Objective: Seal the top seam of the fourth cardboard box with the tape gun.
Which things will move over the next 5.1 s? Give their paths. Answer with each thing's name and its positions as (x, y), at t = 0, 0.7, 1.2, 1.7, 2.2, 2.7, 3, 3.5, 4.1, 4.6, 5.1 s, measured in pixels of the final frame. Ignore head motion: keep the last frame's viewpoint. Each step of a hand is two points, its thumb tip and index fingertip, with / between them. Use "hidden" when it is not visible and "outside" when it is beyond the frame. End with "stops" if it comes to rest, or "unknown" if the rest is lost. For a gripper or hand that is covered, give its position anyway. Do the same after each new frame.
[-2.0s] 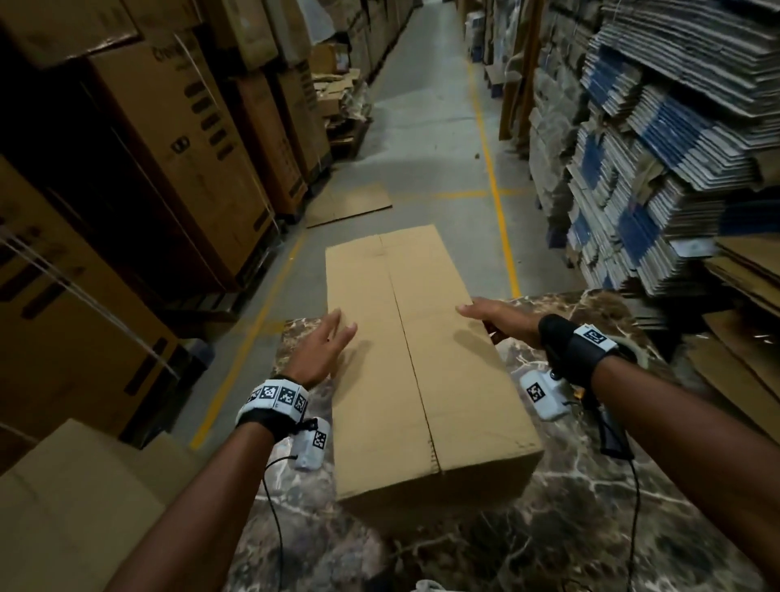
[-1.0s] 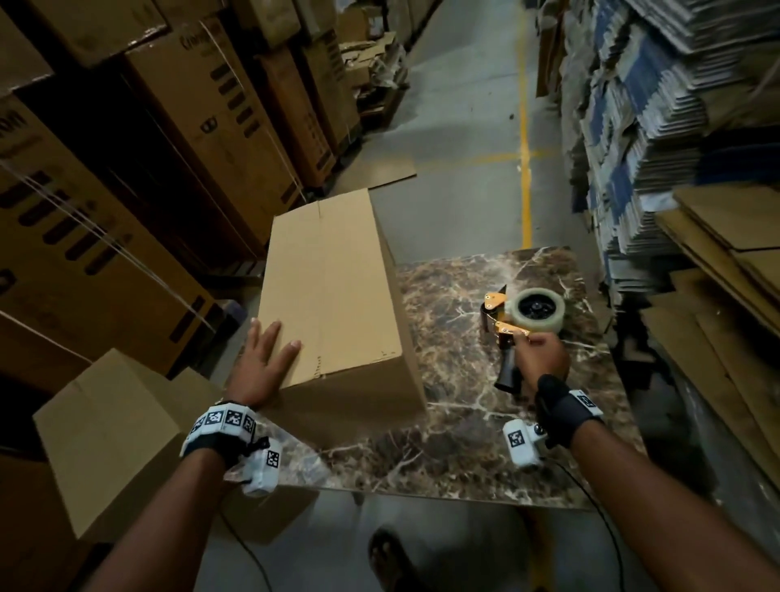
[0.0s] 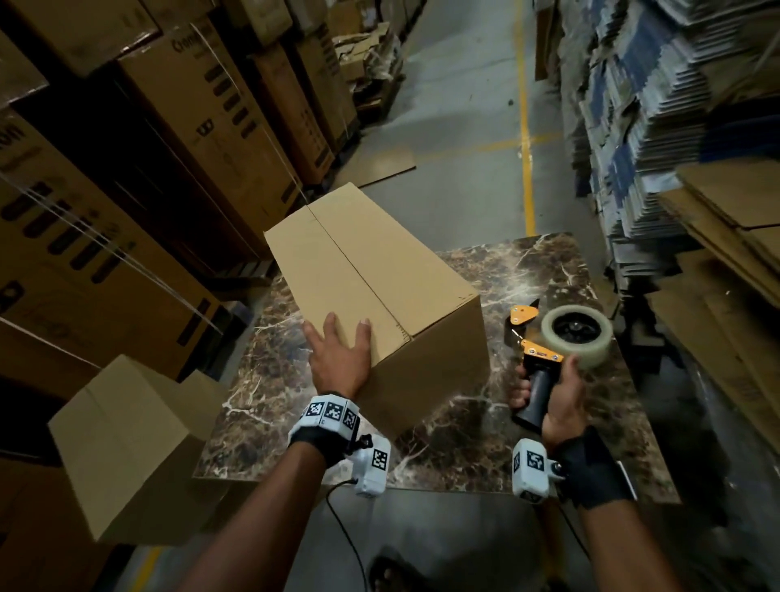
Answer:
plain brown cardboard box: (380, 299) (378, 304) (384, 313) (373, 314) (356, 308) (330, 283) stops
orange tape gun with clear tape roll: (548, 349) (547, 289) (559, 282) (492, 242) (357, 204) (325, 212) (317, 214) (318, 217) (314, 219) (317, 210) (310, 222)
left hand: (364, 320)/(331, 313) (341, 332)/(338, 306) (384, 330)/(373, 334) (372, 316)/(364, 328) (308, 249)/(322, 261) (301, 231)/(325, 249) (296, 238)/(306, 239) (285, 248)/(291, 248) (290, 254)/(287, 245) (264, 233)/(260, 226) (280, 230)/(275, 216)
right hand: (570, 347)/(519, 369) (553, 305)/(508, 335) (576, 300)/(524, 334) (505, 250)/(473, 305) (360, 193)/(361, 253) (324, 196)/(328, 248) (317, 201)/(316, 250) (316, 203)/(320, 253) (314, 201)/(324, 250) (309, 196)/(331, 243) (301, 211)/(331, 254)

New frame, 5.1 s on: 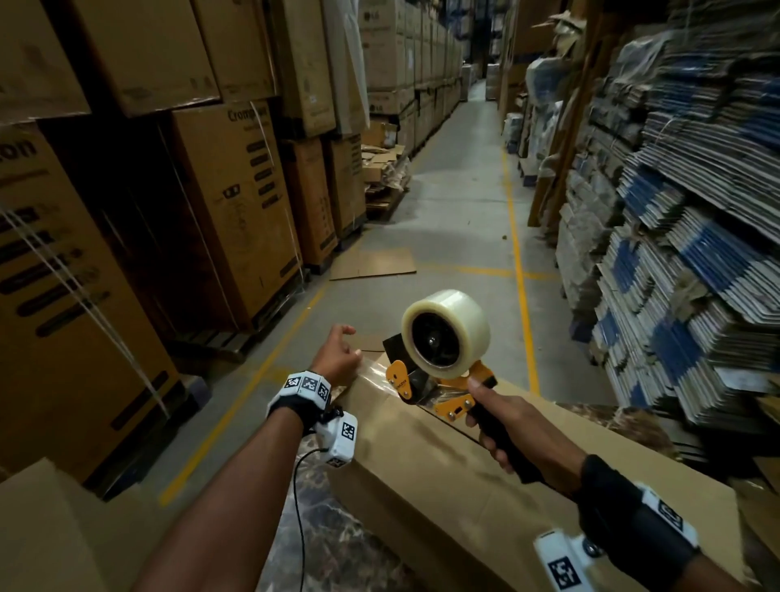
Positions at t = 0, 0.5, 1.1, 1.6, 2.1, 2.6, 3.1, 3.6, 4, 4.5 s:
plain brown cardboard box: (497, 478) (497, 478) (497, 478) (497, 478) (483, 485) (478, 486) (489, 486) (498, 506) (515, 506) (523, 511)
orange tape gun with clear tape roll: (451, 378) (444, 384) (443, 390) (441, 394) (436, 397) (433, 398) (453, 410) (499, 442) (506, 444) (506, 430)
left hand: (359, 353)/(354, 332) (364, 353)/(354, 323) (366, 363)/(361, 335) (368, 374)/(365, 367) (380, 361)/(371, 376) (374, 363)/(362, 392) (379, 367)/(370, 381) (379, 374)/(367, 389) (403, 405)/(401, 375) (401, 410)/(400, 373)
right hand: (472, 376)/(473, 428) (468, 384)/(471, 435) (464, 390)/(472, 436) (463, 396)/(471, 438) (456, 400)/(470, 443) (453, 404)/(471, 446) (480, 415)/(505, 458) (535, 453)/(553, 494) (538, 448)/(564, 498) (543, 435)/(557, 483)

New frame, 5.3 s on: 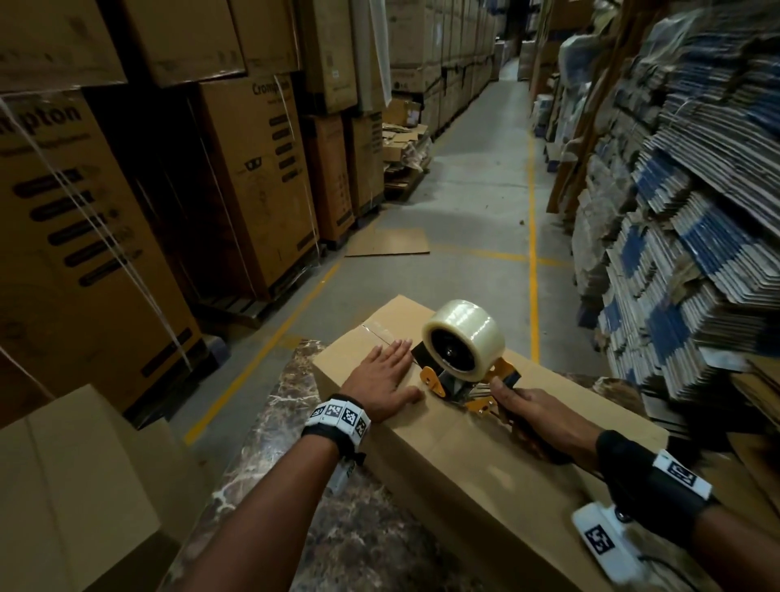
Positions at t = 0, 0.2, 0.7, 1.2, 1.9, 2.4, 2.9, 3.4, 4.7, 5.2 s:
plain brown cardboard box: (475, 427) (480, 426) (482, 428) (494, 439) (498, 438) (487, 420) (495, 429) (510, 441) (594, 460) (584, 437)
orange tape gun with clear tape roll: (470, 376) (471, 377) (527, 406) (568, 432) (563, 424) (543, 401) (651, 465) (662, 472) (715, 527) (693, 510)
left hand: (420, 387)/(415, 344) (420, 386)/(415, 343) (420, 385)/(415, 345) (457, 412)/(439, 360) (493, 435)/(478, 376) (479, 412)/(467, 363) (491, 416)/(467, 363) (582, 505)/(540, 408) (602, 495)/(553, 405) (591, 483)/(544, 394)
right hand: (490, 378)/(509, 418) (490, 379)/(508, 420) (557, 416)/(578, 458) (602, 447)/(626, 492) (590, 436)/(606, 477) (571, 411)/(590, 455) (701, 481)/(714, 531) (704, 483)/(721, 536) (747, 544)/outside (711, 510)/(689, 570)

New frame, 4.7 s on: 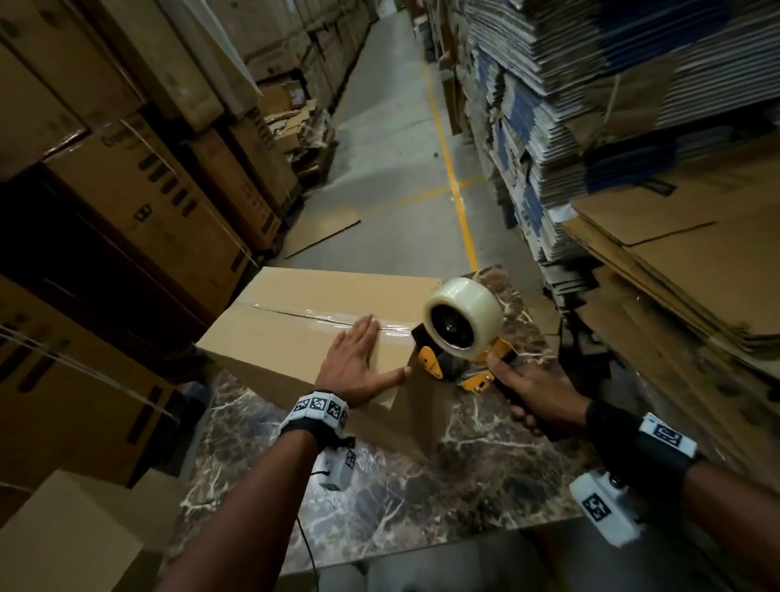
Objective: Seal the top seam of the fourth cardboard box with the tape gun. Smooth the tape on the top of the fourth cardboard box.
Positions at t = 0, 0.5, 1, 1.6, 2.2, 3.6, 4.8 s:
plain brown cardboard box: (335, 348) (332, 335) (323, 346) (279, 356) (252, 363) (261, 355) (225, 343)
orange tape gun with clear tape roll: (468, 354) (487, 349) (499, 347) (496, 357) stops
left hand: (408, 368)/(376, 317) (401, 363)/(371, 311) (328, 417)/(330, 338) (261, 427)/(253, 378) (261, 424)/(254, 383) (283, 410)/(262, 382) (225, 411)/(208, 382)
right hand: (489, 356)/(506, 397) (504, 342)/(495, 392) (503, 346)/(484, 368) (516, 365)/(519, 384) (302, 370)/(299, 359) (319, 426)/(307, 375) (257, 383)/(238, 351)

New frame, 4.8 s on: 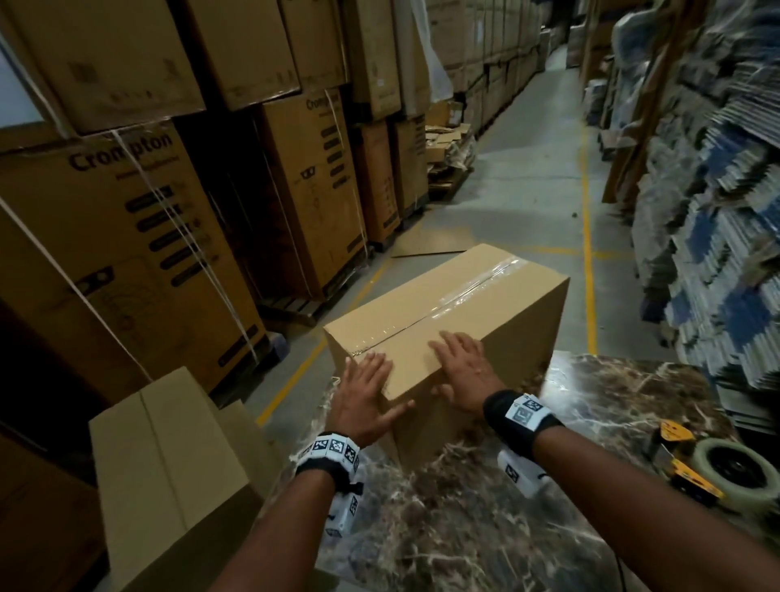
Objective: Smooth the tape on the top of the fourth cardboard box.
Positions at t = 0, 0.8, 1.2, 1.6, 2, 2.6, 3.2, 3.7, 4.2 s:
plain brown cardboard box: (451, 336) (470, 348) stops
left hand: (413, 401)/(391, 360) (368, 341)/(358, 326) (373, 343)/(350, 325) (372, 343)/(347, 326) (440, 344)/(426, 321) (389, 335)/(363, 322) (372, 332)/(350, 316) (453, 348)/(443, 324) (455, 347)/(445, 324)
right hand: (437, 383)/(430, 343) (407, 350)/(413, 323) (412, 344)/(416, 323) (482, 330)/(486, 314) (479, 331)/(486, 312) (482, 332)/(487, 314) (478, 337)/(487, 316) (467, 344)/(469, 324) (526, 330)/(529, 315)

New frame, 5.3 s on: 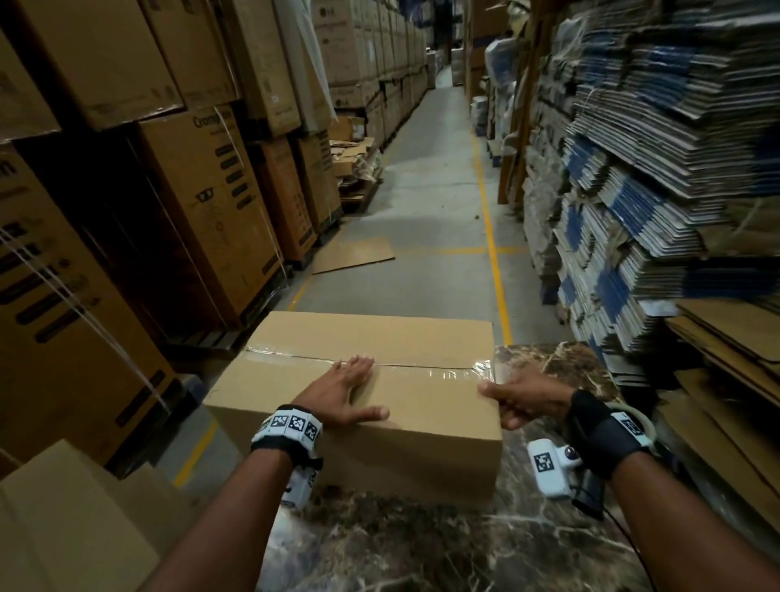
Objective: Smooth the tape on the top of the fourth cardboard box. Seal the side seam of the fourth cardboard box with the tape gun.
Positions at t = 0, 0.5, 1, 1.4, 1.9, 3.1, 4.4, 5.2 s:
plain brown cardboard box: (366, 391) (388, 408) (425, 406) (450, 405) (426, 391) (423, 384) (447, 390) (462, 395)
orange tape gun with clear tape roll: (609, 452) (609, 452) (609, 452) (609, 452) (609, 452) (609, 452) (603, 439) (632, 443)
left hand: (389, 413)/(372, 357) (494, 432)/(431, 376) (473, 472)/(449, 391) (434, 489)/(456, 424) (395, 475)/(397, 416) (422, 459)/(405, 418) (443, 442)/(411, 434) (527, 391)/(471, 379)
right hand: (479, 386)/(494, 410) (504, 431)/(495, 429) (529, 388)/(504, 368) (506, 434)/(471, 408) (445, 447)/(446, 414) (448, 451)/(433, 408) (592, 432)/(616, 464) (632, 435)/(618, 460)

